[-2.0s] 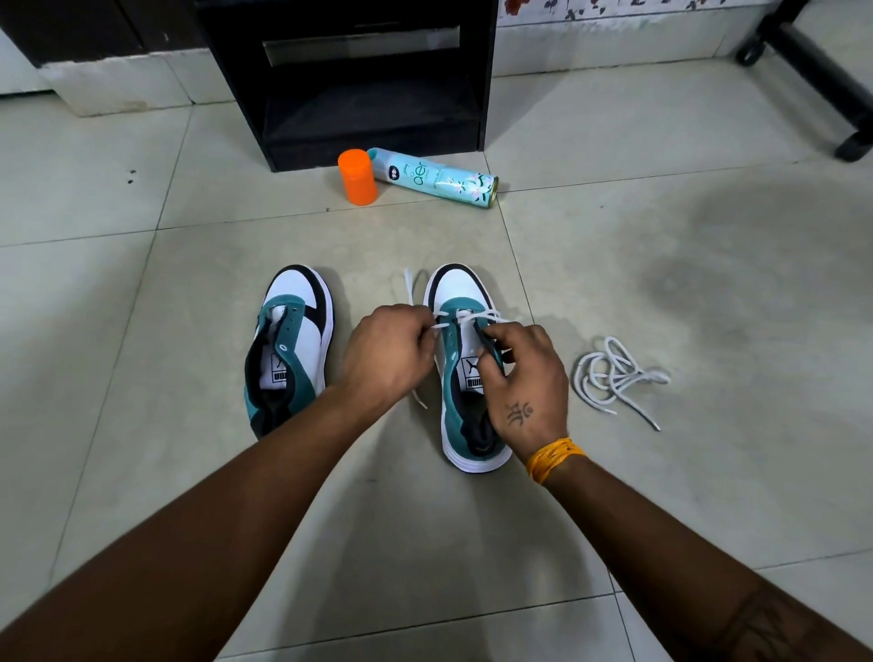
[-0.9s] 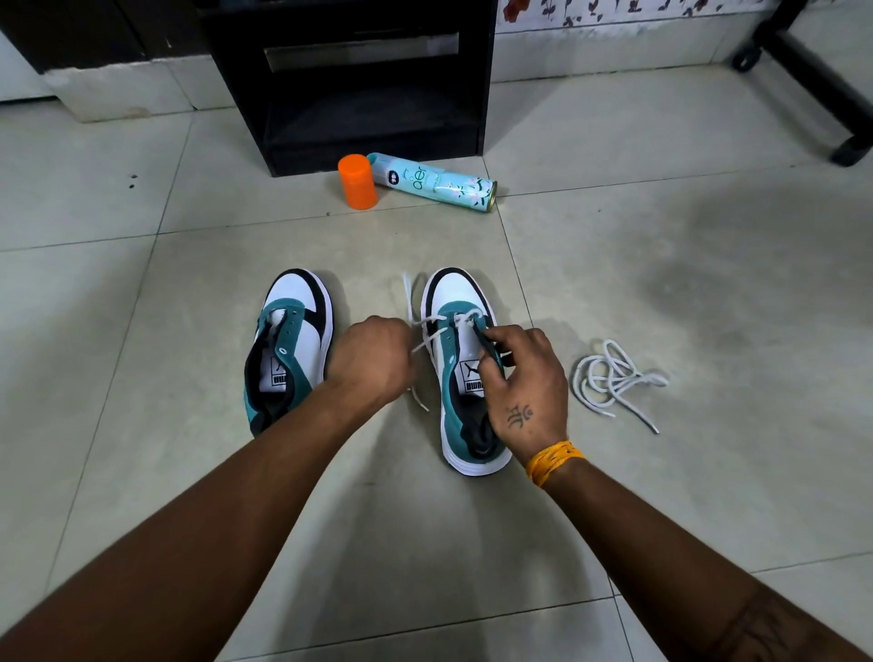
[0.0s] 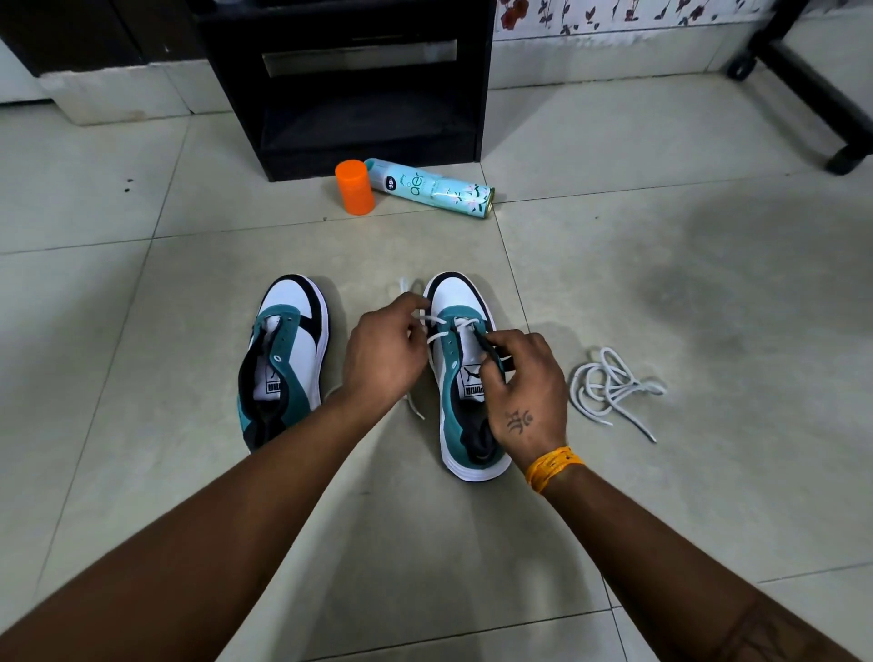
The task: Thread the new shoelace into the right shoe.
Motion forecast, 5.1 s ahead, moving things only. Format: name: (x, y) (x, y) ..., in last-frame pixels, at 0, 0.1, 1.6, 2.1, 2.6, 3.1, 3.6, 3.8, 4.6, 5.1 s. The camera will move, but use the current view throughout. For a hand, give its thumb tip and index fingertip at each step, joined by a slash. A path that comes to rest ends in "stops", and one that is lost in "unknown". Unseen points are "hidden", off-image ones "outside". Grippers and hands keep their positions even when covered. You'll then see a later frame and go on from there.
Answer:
teal and white sneaker: (465, 379) (465, 380) (450, 389) (450, 389) (450, 389) (450, 389) (450, 389) (450, 389) (466, 374) (470, 379)
white shoelace: (431, 325) (436, 327) (407, 249) (395, 248) (375, 254) (376, 266) (391, 277) (406, 282) (464, 317) (437, 283)
left hand: (421, 326)/(433, 311) (427, 323)/(439, 309) (397, 235)/(388, 268) (384, 237)/(379, 269) (375, 244)/(383, 271) (376, 259)/(379, 264) (384, 266)/(384, 274) (364, 262)/(371, 260) (450, 321)/(456, 320) (462, 333)/(455, 345)
right hand: (490, 358)/(487, 339) (491, 358)/(487, 339) (416, 275)/(415, 246) (409, 253)/(403, 224) (399, 252)/(390, 241) (414, 254)/(407, 230) (399, 280)/(400, 278) (423, 273)/(422, 281) (465, 360)/(476, 335) (485, 348)/(484, 342)

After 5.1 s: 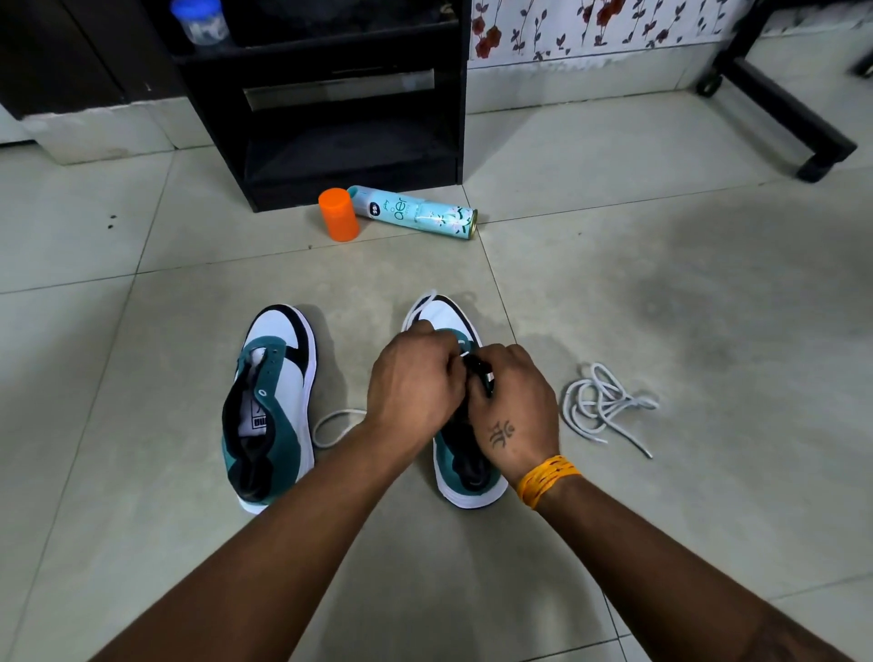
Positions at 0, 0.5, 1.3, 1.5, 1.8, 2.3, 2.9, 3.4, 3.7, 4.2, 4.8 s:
white shoelace: (423, 308) (458, 349) (459, 343) (461, 351) (470, 352) (457, 349) (461, 349) (463, 350) (449, 346) (457, 348) (471, 350)
left hand: (451, 357)/(444, 370) (448, 353)/(449, 361) (447, 358)/(460, 353) (447, 369)/(438, 357) (450, 388)/(430, 385) (428, 381)/(423, 383) (425, 380)/(420, 388) (423, 380)/(420, 387) (424, 379)/(420, 388) (427, 380)/(422, 388) (451, 368)/(437, 356)
right hand: (474, 372)/(473, 365) (478, 371)/(472, 363) (478, 346)/(473, 351) (492, 341)/(487, 348) (526, 347)/(521, 353) (497, 356)/(503, 351) (522, 378)/(526, 369) (527, 382)/(528, 373) (489, 360)/(493, 355) (483, 355)/(486, 354) (495, 349)/(486, 346)

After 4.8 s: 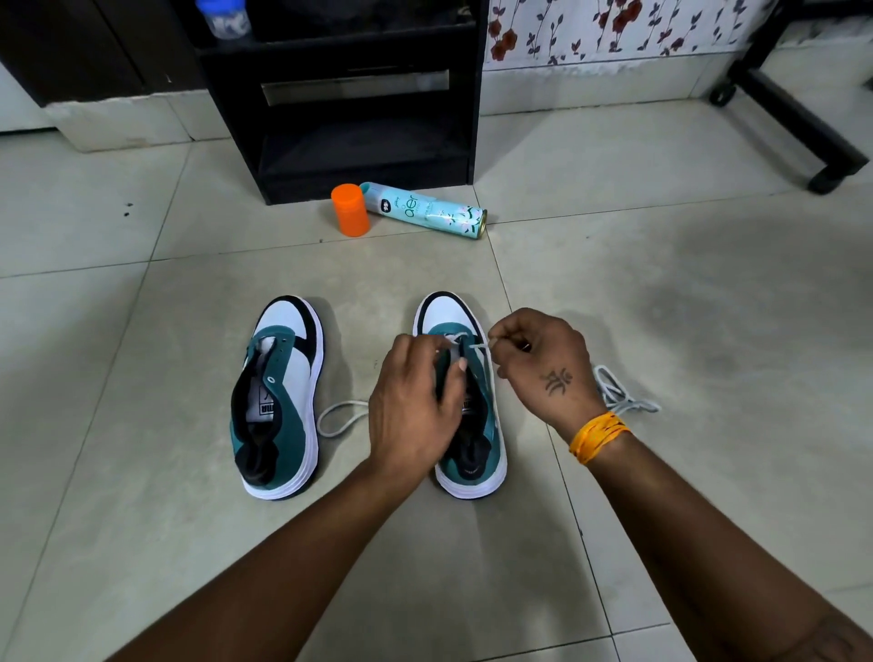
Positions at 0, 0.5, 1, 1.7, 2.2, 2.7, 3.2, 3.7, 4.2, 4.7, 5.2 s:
white shoelace: (476, 345) (478, 333) (447, 342) (424, 310) (439, 317) (457, 326) (453, 343) (443, 350) (441, 347) (448, 349) (435, 348)
left hand: (456, 362)/(443, 350) (459, 329)/(468, 330) (431, 306)/(436, 307) (439, 307)/(440, 307) (440, 316)/(444, 311) (441, 327)/(448, 320) (454, 375)/(442, 356) (424, 361)/(437, 349) (430, 350)/(440, 351) (420, 363)/(427, 363) (417, 391)/(411, 387)
right hand: (500, 345)/(491, 342) (499, 322)/(479, 314) (491, 335)/(485, 329) (458, 320)/(456, 319) (456, 318)/(453, 320) (464, 336)/(457, 317) (468, 349)/(462, 350) (459, 356)/(456, 353) (451, 354)/(446, 353) (456, 372)/(465, 360) (472, 370)/(480, 367)

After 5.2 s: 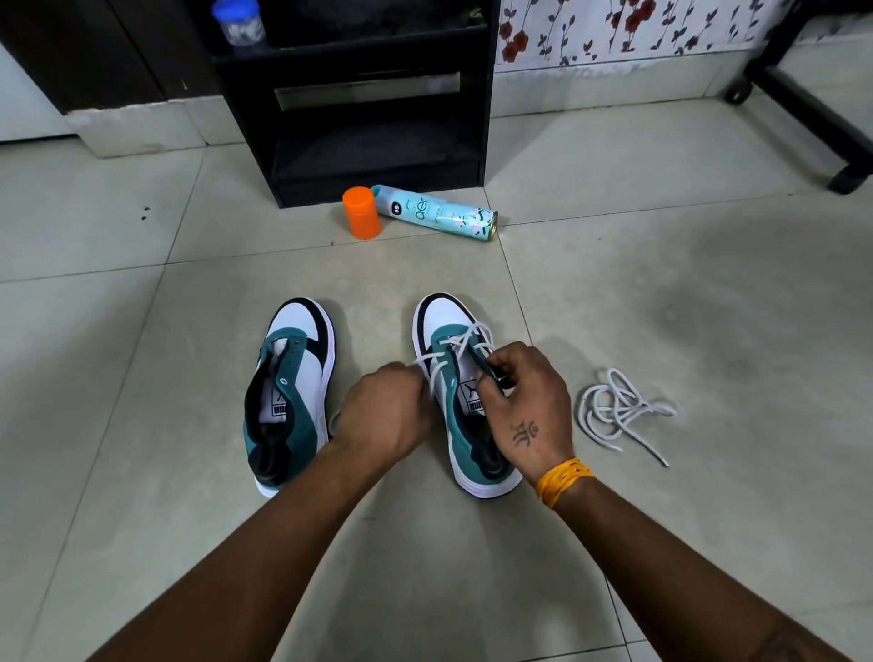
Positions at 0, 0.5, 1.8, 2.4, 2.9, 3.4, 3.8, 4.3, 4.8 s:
white shoelace: (445, 351) (455, 349) (455, 347) (437, 357) (434, 357) (435, 356) (426, 354) (422, 303) (420, 290)
left hand: (427, 394)/(421, 390) (435, 366)/(431, 374) (435, 369)/(428, 376) (420, 372)/(420, 385) (430, 365)/(429, 379) (422, 349)/(429, 350) (406, 333)/(400, 344) (399, 291)/(395, 310) (385, 285)/(380, 302)
right hand: (482, 373)/(490, 371) (482, 377)/(489, 373) (486, 375)/(491, 373) (489, 373)/(493, 372) (491, 373)/(494, 371) (491, 372)/(495, 370) (469, 366)/(492, 372) (444, 327)/(444, 327) (449, 306)/(451, 313)

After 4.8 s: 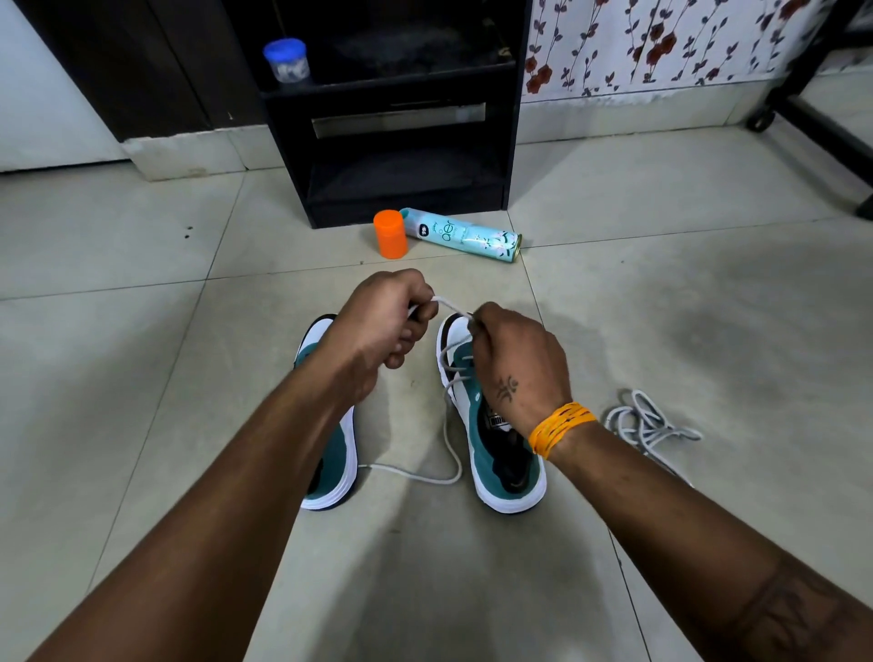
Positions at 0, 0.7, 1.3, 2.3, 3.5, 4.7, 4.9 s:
white shoelace: (453, 308) (450, 326) (463, 303) (500, 349) (495, 348) (488, 361) (494, 363)
left hand: (420, 303)/(417, 320) (432, 316)/(436, 335) (430, 305)/(463, 295) (494, 364)/(503, 367) (478, 376)/(485, 377) (474, 384)/(462, 374) (470, 386)/(457, 395)
right hand: (479, 324)/(480, 331) (471, 323)/(460, 299) (484, 320)/(486, 332) (499, 387)/(507, 380) (509, 398)/(498, 380) (522, 372)/(514, 375) (554, 387)/(543, 397)

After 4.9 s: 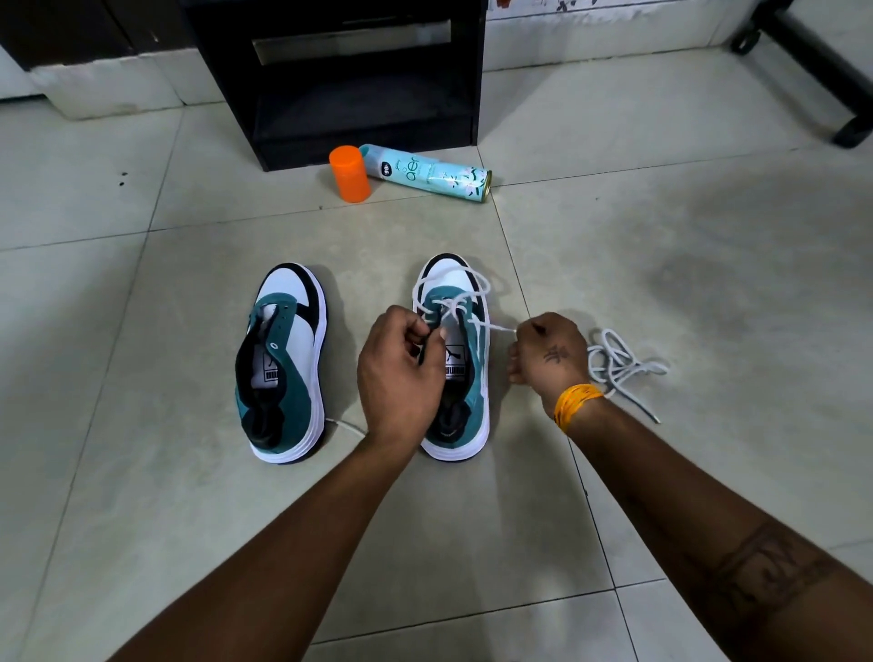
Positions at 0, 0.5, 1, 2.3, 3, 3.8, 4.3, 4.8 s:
white shoelace: (462, 308) (451, 306) (455, 306) (466, 309) (470, 293) (456, 286) (450, 286) (449, 280)
left hand: (436, 331)/(422, 341) (433, 330)/(422, 344) (436, 337)/(427, 346) (434, 329)/(424, 336) (455, 284)/(463, 287) (445, 273)/(451, 276) (440, 266)/(443, 269) (435, 266)/(438, 269)
right hand: (524, 330)/(513, 341) (514, 340)/(519, 335) (517, 346)/(519, 342) (504, 317)/(503, 321) (480, 295)/(460, 285) (472, 288)/(470, 296) (477, 279)/(476, 285) (480, 288)/(479, 289)

